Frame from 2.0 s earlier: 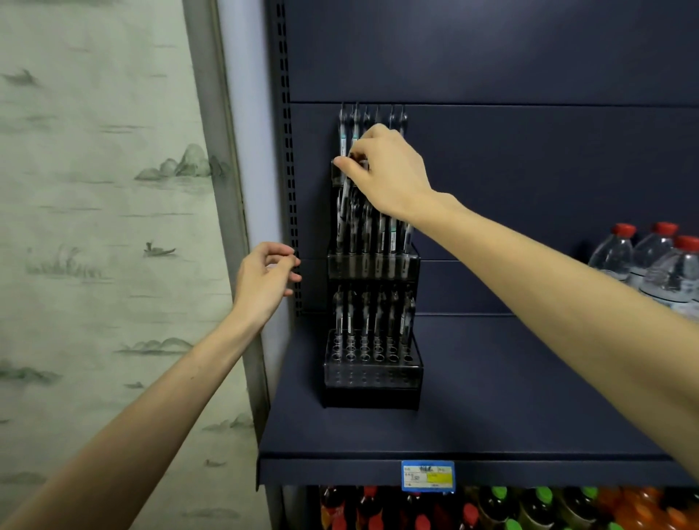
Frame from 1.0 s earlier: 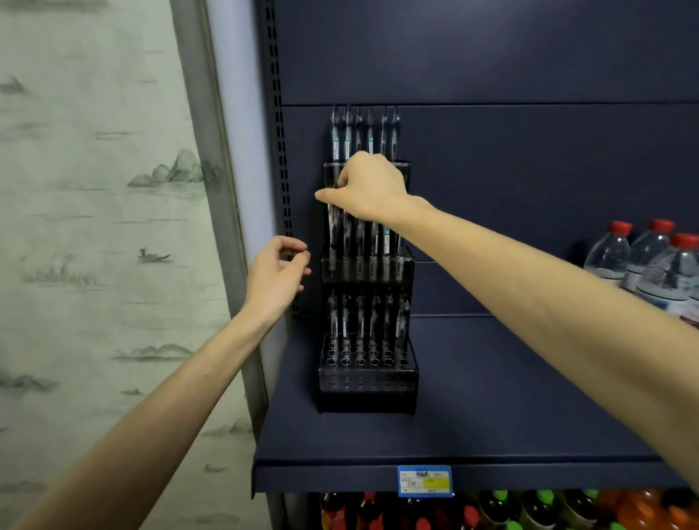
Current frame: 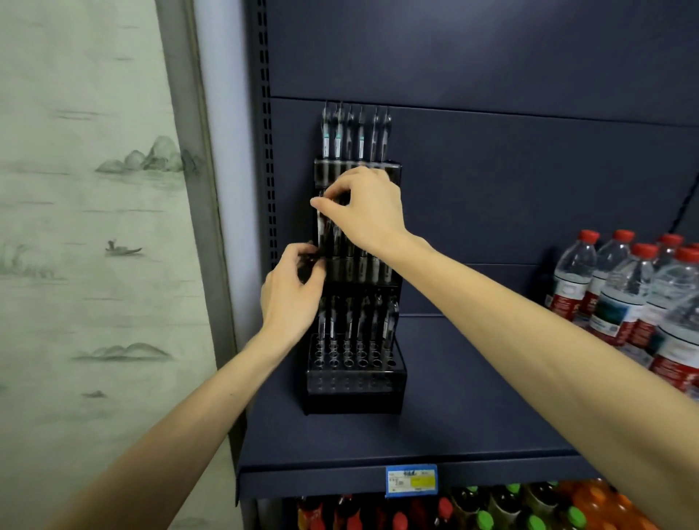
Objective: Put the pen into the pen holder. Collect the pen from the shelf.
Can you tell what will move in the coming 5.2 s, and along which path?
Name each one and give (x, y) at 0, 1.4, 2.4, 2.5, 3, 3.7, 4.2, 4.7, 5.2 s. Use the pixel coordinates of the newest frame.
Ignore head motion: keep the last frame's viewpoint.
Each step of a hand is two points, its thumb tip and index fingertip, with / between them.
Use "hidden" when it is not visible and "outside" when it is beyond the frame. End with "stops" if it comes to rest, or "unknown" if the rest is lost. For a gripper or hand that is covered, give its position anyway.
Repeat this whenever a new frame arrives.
left hand: (320, 261)/(316, 247) outside outside outside outside outside outside outside outside
right hand: (315, 199)/(322, 207) outside outside outside outside outside outside outside outside

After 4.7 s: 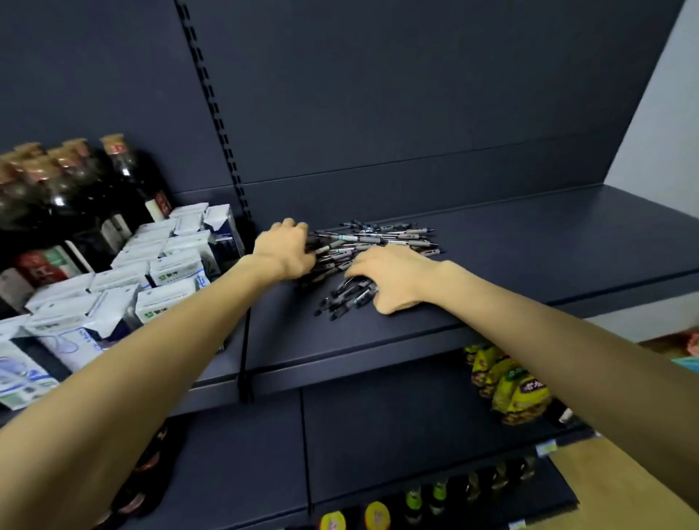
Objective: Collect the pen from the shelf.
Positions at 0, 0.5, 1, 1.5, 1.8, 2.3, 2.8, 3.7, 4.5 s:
bunch of black gel pens: hidden hidden hidden hidden hidden (337, 267) (347, 277) (343, 275) (322, 282)
left hand: (309, 253)/(300, 234) (295, 265)/(282, 252) (298, 269)/(283, 258) (295, 273)/(278, 264) (303, 272)/(287, 256) (340, 262)/(313, 282) (359, 238)/(328, 273) (356, 259)/(337, 266) (341, 263)/(327, 281)
right hand: (384, 300)/(350, 274) (357, 294)/(351, 278) (353, 283)/(358, 272) (352, 278)/(357, 269) (375, 265)/(381, 262) (424, 237)/(426, 235) (433, 230)/(434, 230) (425, 228)/(425, 227) (413, 237)/(414, 235)

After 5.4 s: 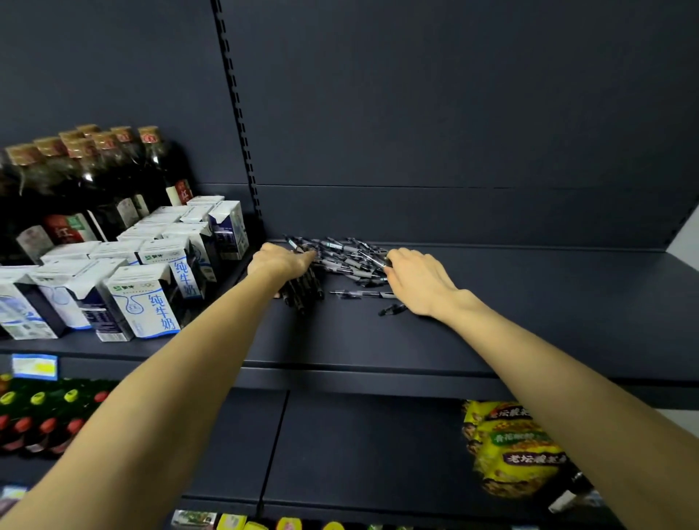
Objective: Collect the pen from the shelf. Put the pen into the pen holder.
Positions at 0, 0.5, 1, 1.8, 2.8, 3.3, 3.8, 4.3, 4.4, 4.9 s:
bunch of black gel pens: (299, 285) (308, 283) (300, 286) (283, 256) (302, 234) (307, 240) (286, 202) (185, 147) (132, 148) outside
black and clear gel pen: hidden hidden hidden hidden hidden hidden (382, 232) (292, 215) (247, 209) outside
black and clear gel pen: hidden hidden hidden hidden hidden hidden (393, 244) (299, 237) (252, 235) outside
left hand: (317, 251)/(270, 256) (329, 256)/(287, 253) (317, 267)/(300, 267) (290, 235)/(262, 228) (312, 230)/(297, 205) (313, 229)/(306, 230) (297, 196)/(286, 199) (206, 152)/(185, 153) (161, 149)/(138, 150) outside
right hand: (389, 266)/(395, 266) (390, 269)/(396, 268) (390, 278)/(393, 272) (391, 281)/(393, 277) (391, 282)/(394, 277) (393, 278)/(396, 275) (385, 241)/(387, 253) (279, 215)/(284, 212) (238, 211)/(245, 208) outside

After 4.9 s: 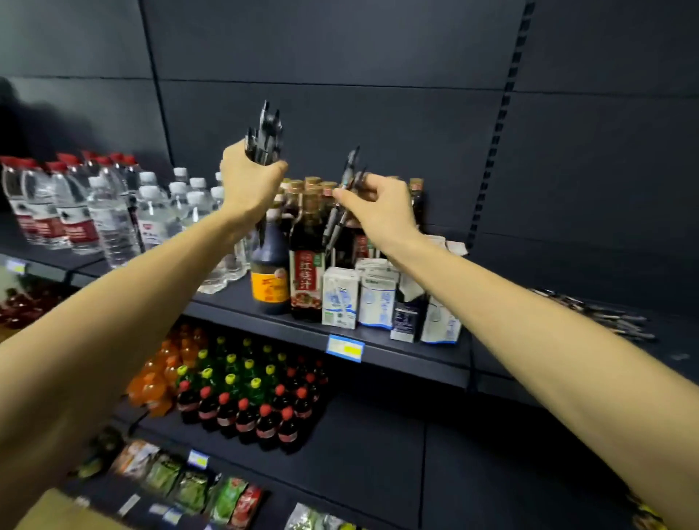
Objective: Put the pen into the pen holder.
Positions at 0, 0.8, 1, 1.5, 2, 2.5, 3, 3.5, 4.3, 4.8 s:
bunch of black gel pens: (262, 156) (19, 151) (10, 155) outside outside outside outside outside outside outside
black and clear gel pen: (341, 192) (85, 146) (63, 152) (5, 123) outside outside outside outside outside outside
black and clear gel pen: (345, 211) (95, 164) (74, 167) (11, 136) outside outside outside outside outside outside
left hand: (274, 172)/(258, 176) (48, 155)/(43, 158) (39, 155)/(35, 157) outside outside outside outside outside outside outside
right hand: (329, 192)/(336, 198) (74, 151)/(85, 156) (52, 154)/(63, 158) (3, 126)/(8, 132) outside outside outside outside outside outside

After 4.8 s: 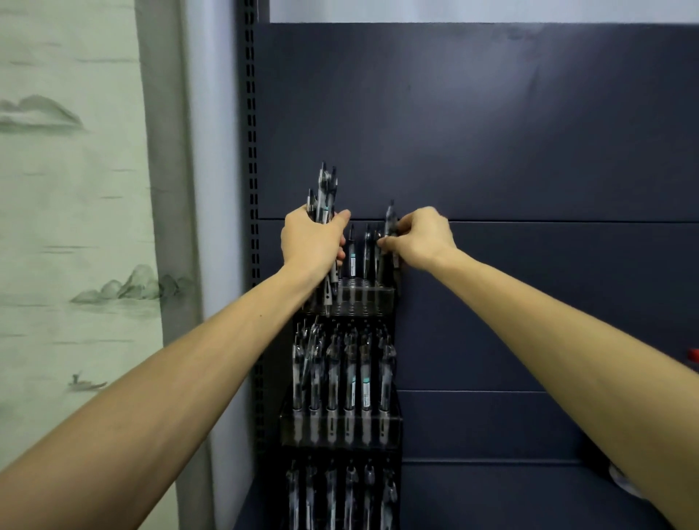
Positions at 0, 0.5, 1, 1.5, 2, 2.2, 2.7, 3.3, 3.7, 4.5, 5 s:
bunch of black gel pens: (325, 223) (322, 230) (322, 237) (319, 237) (317, 237) (317, 237) (307, 239) (336, 245) (321, 237) (300, 225) (299, 229)
black and clear gel pen: (386, 240) (374, 254) (377, 262) (377, 262) hidden hidden hidden hidden hidden hidden hidden
black and clear gel pen: (396, 258) (394, 275) (397, 262) (404, 220) (381, 238) (372, 256) (366, 264) hidden hidden hidden hidden
black and clear gel pen: hidden hidden hidden hidden hidden hidden hidden (368, 207) (404, 235) (380, 261) (391, 238)
left hand: (343, 211)/(337, 224) (339, 220)/(333, 233) (339, 227)/(333, 240) (338, 227)/(330, 238) (336, 224)/(329, 236) (335, 222)/(330, 236) (335, 222)/(321, 240) (366, 241)/(353, 244) (341, 214)/(324, 226) (337, 186)/(316, 222) (324, 200)/(306, 229)
right hand: (376, 244)/(393, 246) (376, 258)/(379, 261) (383, 252)/(399, 243) (398, 204)/(410, 201) (370, 222)/(385, 217) (361, 238)/(380, 235) (373, 231)/(393, 235) (383, 168)/(384, 179) (417, 198)/(411, 216) (365, 235)/(389, 244) (388, 195)/(405, 214)

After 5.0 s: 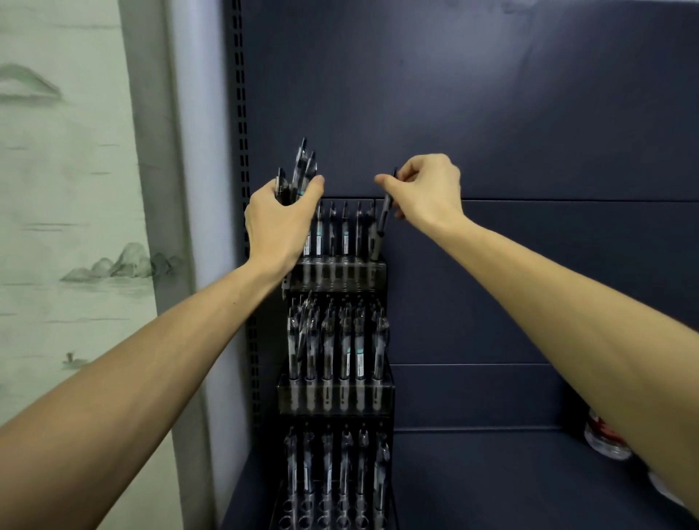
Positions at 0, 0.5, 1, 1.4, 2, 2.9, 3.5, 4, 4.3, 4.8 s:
bunch of black gel pens: (293, 205) (294, 198) (293, 209) (292, 216) (285, 224) (275, 224) (285, 230) (291, 237) (276, 240) (278, 227)
black and clear gel pen: (383, 215) (385, 205) (373, 238) stops
black and clear gel pen: hidden hidden hidden hidden hidden (366, 206) (358, 238) stops
black and clear gel pen: hidden hidden hidden hidden hidden (282, 202) (296, 204) (311, 212) (363, 177) (351, 206)
left hand: (318, 176)/(300, 205) (308, 182)/(300, 198) (328, 192)/(308, 207) (332, 207)/(314, 216) (330, 212)/(313, 220) (312, 197)/(292, 221) (323, 206)/(305, 229) (332, 223)/(311, 236) (318, 214)/(302, 233) (308, 195)/(299, 198)
right hand: (381, 172)/(398, 191) (385, 169)/(400, 187) (360, 210)/(379, 224) (361, 215)/(381, 231) (358, 210)/(382, 227) (366, 179)/(366, 178) (356, 214)/(363, 214) (322, 183)/(323, 201) (385, 144)/(376, 162) (355, 174)/(368, 195)

